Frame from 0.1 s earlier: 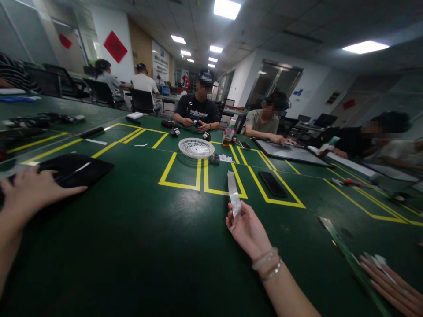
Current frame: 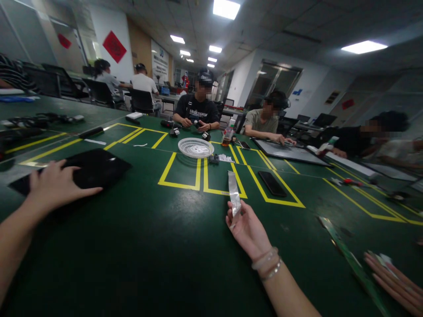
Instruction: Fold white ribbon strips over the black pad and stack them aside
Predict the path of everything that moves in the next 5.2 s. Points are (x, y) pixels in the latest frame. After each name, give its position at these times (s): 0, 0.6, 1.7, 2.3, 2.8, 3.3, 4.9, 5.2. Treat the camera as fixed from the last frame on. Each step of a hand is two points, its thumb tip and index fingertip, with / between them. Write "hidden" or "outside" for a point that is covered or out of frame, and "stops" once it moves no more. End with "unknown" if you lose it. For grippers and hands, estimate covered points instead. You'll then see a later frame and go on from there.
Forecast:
black glossy pad: (74, 176) (177, 223) (176, 221) (87, 170) (30, 179) (29, 187) hidden (86, 180)
white ribbon strip: (233, 189) (239, 161) (160, 228) (79, 183) (37, 185) (76, 186) (214, 175) (229, 177)
left hand: (105, 192)/(102, 173) (164, 246)/(178, 209) (169, 251)/(182, 214) (109, 183)/(100, 166) (68, 183)/(50, 200) (99, 183)/(104, 177) unknown
right hand: (238, 202)/(236, 200) (224, 213)/(217, 197) (216, 232)/(195, 218) (214, 230)/(199, 218) (212, 232)/(199, 221) (211, 234)/(198, 222) (235, 201)/(230, 195) (235, 201)/(231, 195)

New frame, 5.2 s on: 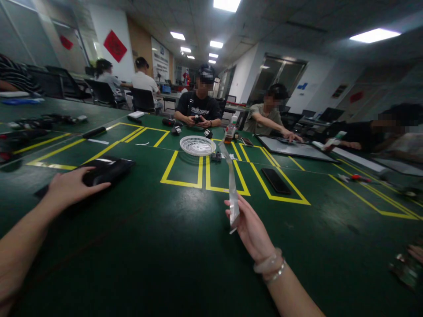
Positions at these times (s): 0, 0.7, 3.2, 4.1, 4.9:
black glossy pad: (89, 179) (180, 217) (37, 183) (39, 183) (73, 179)
white ribbon strip: (231, 174) (225, 161) (74, 185) (228, 174) (260, 196)
left hand: (105, 184)/(110, 181) (168, 245)/(181, 219) (99, 181)/(103, 173) (108, 180)/(99, 173) (103, 184)/(97, 178)
right hand: (238, 199)/(234, 192) (225, 215)/(213, 200) (220, 227)/(207, 223) (242, 198)/(244, 192) (257, 199)/(258, 197)

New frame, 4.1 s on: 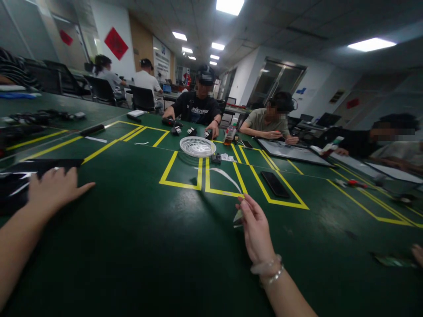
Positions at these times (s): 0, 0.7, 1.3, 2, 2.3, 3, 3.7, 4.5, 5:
black glossy pad: (32, 182) (68, 178) (180, 228) (178, 226) (178, 226) (111, 169) (45, 181) (52, 184) (56, 178)
white ribbon strip: (228, 177) (260, 200) (252, 183) (161, 231) (162, 231) (104, 178) (64, 177) (176, 228) (216, 179)
left hand: (105, 179)/(96, 173) (100, 183)/(93, 178) (163, 253)/(183, 216) (171, 253)/(178, 236) (171, 256)/(184, 216) (117, 182)/(111, 167) (81, 183)/(68, 188) (172, 231)/(187, 222) (105, 174)/(88, 171)
right hand: (242, 202)/(244, 195) (257, 203)/(257, 200) (253, 203)/(252, 192) (202, 242)/(189, 234) (207, 236)/(194, 224) (218, 225)/(208, 211) (221, 222)/(213, 210) (203, 244)/(203, 238) (240, 203)/(238, 200)

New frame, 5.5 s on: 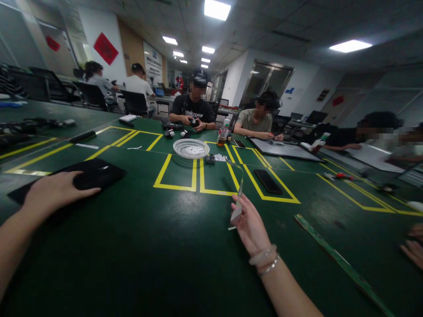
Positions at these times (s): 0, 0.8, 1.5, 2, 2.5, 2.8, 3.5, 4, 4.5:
black glossy pad: (71, 183) (184, 225) (182, 222) (182, 222) (180, 223) (153, 191) hidden hidden (38, 187)
white ribbon strip: (241, 187) (190, 183) (161, 233) (161, 233) (159, 233) (140, 203) hidden hidden (93, 187)
left hand: (100, 186)/(94, 177) (181, 252)/(191, 230) (176, 260)/(186, 219) (178, 253)/(188, 214) (176, 252)/(188, 217) (156, 207)/(157, 188) unknown
right hand: (239, 197)/(240, 193) (217, 213)/(211, 201) (203, 235)/(194, 224) (199, 242)/(195, 242) (201, 237)/(198, 237) (207, 229)/(202, 231) (215, 216)/(227, 234) (217, 214)/(227, 233) (206, 226)/(210, 230)

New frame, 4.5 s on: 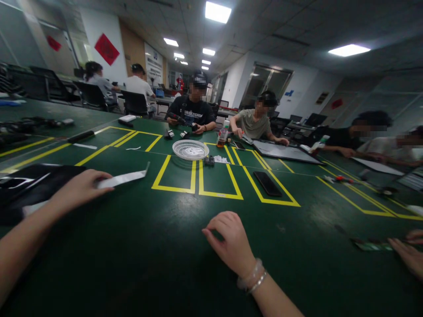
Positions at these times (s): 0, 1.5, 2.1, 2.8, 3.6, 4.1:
black glossy pad: (32, 188) (68, 182) (179, 231) (177, 227) (142, 184) (46, 188)
white ribbon strip: (89, 188) (259, 193) (259, 184) (159, 236) (126, 198) (61, 185)
left hand: (112, 188)/(110, 181) (102, 183)/(83, 173) (168, 258)/(183, 220) (170, 251)/(171, 238) (143, 204)/(143, 183) (86, 183)/(63, 186)
right hand: (205, 230)/(209, 235) (251, 199)/(252, 199) (243, 200)/(246, 193) (199, 244)/(190, 241) (213, 223)/(206, 217) (215, 223)/(213, 226)

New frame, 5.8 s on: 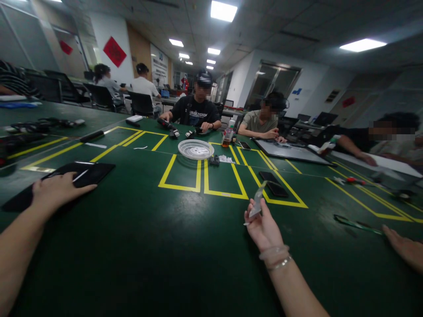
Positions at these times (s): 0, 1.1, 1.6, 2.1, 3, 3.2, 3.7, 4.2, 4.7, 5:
black glossy pad: hidden (186, 226) (186, 226) (186, 226) (187, 225) (186, 226) (136, 176) (52, 182) (48, 188) (48, 188)
white ribbon strip: (260, 190) (181, 218) (176, 226) (171, 231) (170, 233) (170, 233) (121, 189) (63, 184) (97, 185) (115, 185)
right hand: (258, 197)/(256, 200) (216, 233)/(202, 226) (209, 241)/(200, 234) (208, 243)/(201, 235) (206, 246)/(200, 240) (207, 242)/(202, 235) (211, 236)/(204, 231) (210, 239)/(212, 239) stops

